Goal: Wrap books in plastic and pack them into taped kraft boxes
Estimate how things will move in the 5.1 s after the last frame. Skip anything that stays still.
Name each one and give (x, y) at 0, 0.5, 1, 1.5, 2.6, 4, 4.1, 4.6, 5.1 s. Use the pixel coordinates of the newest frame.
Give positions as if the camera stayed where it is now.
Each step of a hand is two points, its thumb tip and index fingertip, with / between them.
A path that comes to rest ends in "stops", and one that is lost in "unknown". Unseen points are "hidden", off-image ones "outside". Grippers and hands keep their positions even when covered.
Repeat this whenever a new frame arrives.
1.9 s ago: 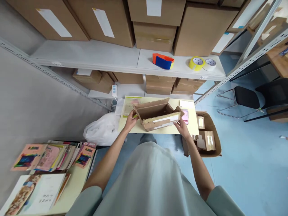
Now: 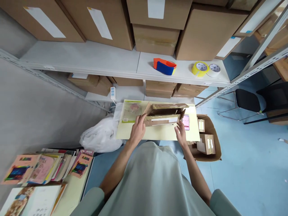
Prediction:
orange and blue tape dispenser: (165, 67) (165, 67) (165, 67) (165, 67) (165, 67) (162, 66) (162, 66) (163, 91) (162, 102)
left hand: (143, 123)/(147, 114) (147, 127)/(150, 127) (146, 135)/(150, 134) (152, 125)/(148, 126) (150, 123)/(147, 115) (149, 76)/(150, 68) (149, 75)/(149, 68) (142, 95)/(141, 89) (149, 111)/(148, 106)
right hand: (176, 127)/(178, 120) (175, 112)/(179, 104) (173, 105)/(173, 106) (176, 114)/(174, 112) (177, 120)/(176, 115) (158, 68)/(164, 65) (158, 67)/(164, 65) (162, 97)/(165, 91) (163, 109)/(165, 104)

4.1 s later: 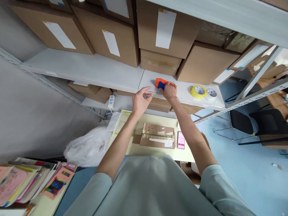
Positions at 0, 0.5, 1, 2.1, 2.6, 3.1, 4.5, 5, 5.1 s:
orange and blue tape dispenser: (164, 85) (163, 110) (160, 123) (157, 145) (156, 129) (152, 128) (165, 136) (177, 140) (186, 141)
left hand: (151, 95)/(151, 88) (141, 115)/(142, 109) (146, 132)/(146, 127) (145, 140)/(147, 143) (140, 130)/(140, 132) (144, 133)/(141, 131) (146, 132)/(144, 131) (141, 131)/(140, 133) (140, 131)/(139, 133)
right hand: (160, 86)/(166, 84) (161, 116)/(165, 111) (160, 129)/(163, 124) (153, 146)/(161, 144) (150, 127)/(163, 129) (146, 126)/(160, 128) (163, 134)/(166, 136) (174, 137)/(180, 141) (181, 139)/(189, 143)

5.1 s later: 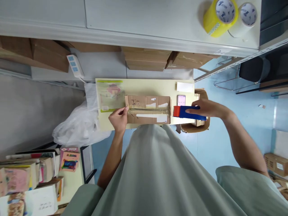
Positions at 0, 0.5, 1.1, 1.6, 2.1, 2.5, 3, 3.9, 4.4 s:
brown cardboard box with white labels: (148, 110) (154, 110) (155, 110) (153, 110) (153, 110) (153, 110) (153, 109) (154, 95) (149, 103)
orange and blue tape dispenser: (189, 112) (198, 113) (187, 111) (185, 107) (160, 10) (151, 14) stops
left hand: (128, 107)/(128, 108) (134, 106)/(133, 108) (135, 107)/(134, 109) (134, 105)/(131, 103) (140, 34)/(144, 6) (127, 70)/(127, 58) (138, 112)/(136, 108) (128, 112)/(131, 111) (127, 113)/(128, 108)
right hand: (183, 111)/(192, 114) (195, 114)/(200, 116) (185, 110)/(190, 111) (184, 107)/(189, 107) (169, 30)/(172, 16) (163, 29)/(165, 12) (170, 111)/(171, 109) (177, 111)/(175, 108) (170, 108)/(168, 107)

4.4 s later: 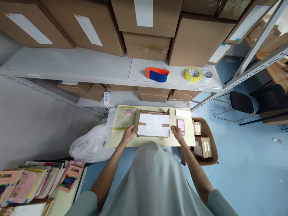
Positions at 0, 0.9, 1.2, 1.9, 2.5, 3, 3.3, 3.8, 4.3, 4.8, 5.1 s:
left hand: (135, 129)/(137, 126) (136, 131)/(137, 128) (135, 125)/(136, 119) (148, 137)/(154, 137) (147, 133)/(150, 128) (148, 131)/(149, 127) (144, 124)/(144, 117) (137, 121)/(134, 113) (133, 125)/(130, 123) (119, 123)/(112, 122) (114, 122)/(108, 122)
right hand: (171, 127)/(169, 128) (170, 128)/(168, 127) (174, 121)/(173, 118) (163, 105)/(163, 105) (165, 106)/(166, 108) (169, 108)/(167, 105) (166, 119)/(167, 113) (163, 113)/(164, 105) (165, 111)/(164, 110) (167, 117)/(167, 111) (167, 121)/(166, 115)

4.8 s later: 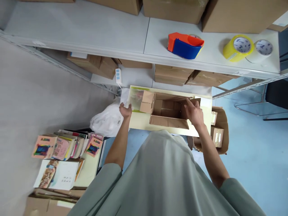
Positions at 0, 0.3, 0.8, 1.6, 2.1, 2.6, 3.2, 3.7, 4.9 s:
green book wrapped in plastic: (135, 100) (135, 100) (136, 100) (125, 85) (168, 97) (169, 108) (168, 108) (166, 106) hidden
left hand: (131, 104)/(125, 103) (127, 103)/(121, 102) (134, 104)/(133, 103) (116, 93)/(109, 91) (158, 98)/(155, 90) (165, 106)/(166, 102) (163, 110)/(166, 106) (155, 113)/(144, 96) (157, 109)/(150, 99)
right hand: (186, 105)/(186, 98) (185, 111)/(185, 103) (181, 112)/(179, 105) (179, 109)/(178, 102) (186, 91)/(182, 92) (177, 103)/(178, 102) (176, 108)/(175, 108) (181, 105)/(181, 102) (185, 101)/(182, 101)

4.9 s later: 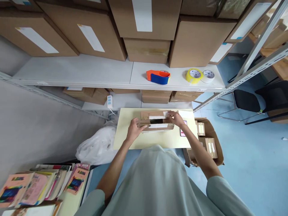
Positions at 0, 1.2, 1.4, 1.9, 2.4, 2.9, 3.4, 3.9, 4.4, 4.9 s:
brown cardboard box with white labels: (158, 121) (157, 127) (158, 127) (154, 125) stops
orange and blue tape dispenser: (158, 77) (158, 77) (158, 77) (158, 77) (157, 76) (154, 110) (148, 121) (147, 125) (148, 127) (149, 129)
left hand: (146, 126)/(139, 118) (141, 129)/(141, 124) (142, 128)/(144, 126) (140, 117)/(142, 115) (138, 93)/(141, 88) (131, 121)/(130, 114) (134, 133)/(132, 127) (134, 136)/(133, 130) (135, 137)/(136, 132) (137, 139)/(137, 134)
right hand: (169, 115)/(167, 116) (170, 126)/(170, 122) (170, 126)/(170, 123) (168, 113)/(169, 107) (157, 82)/(161, 76) (155, 118)/(158, 112) (155, 129)/(155, 121) (155, 131)/(156, 126) (156, 133)/(157, 128) (157, 136)/(157, 129)

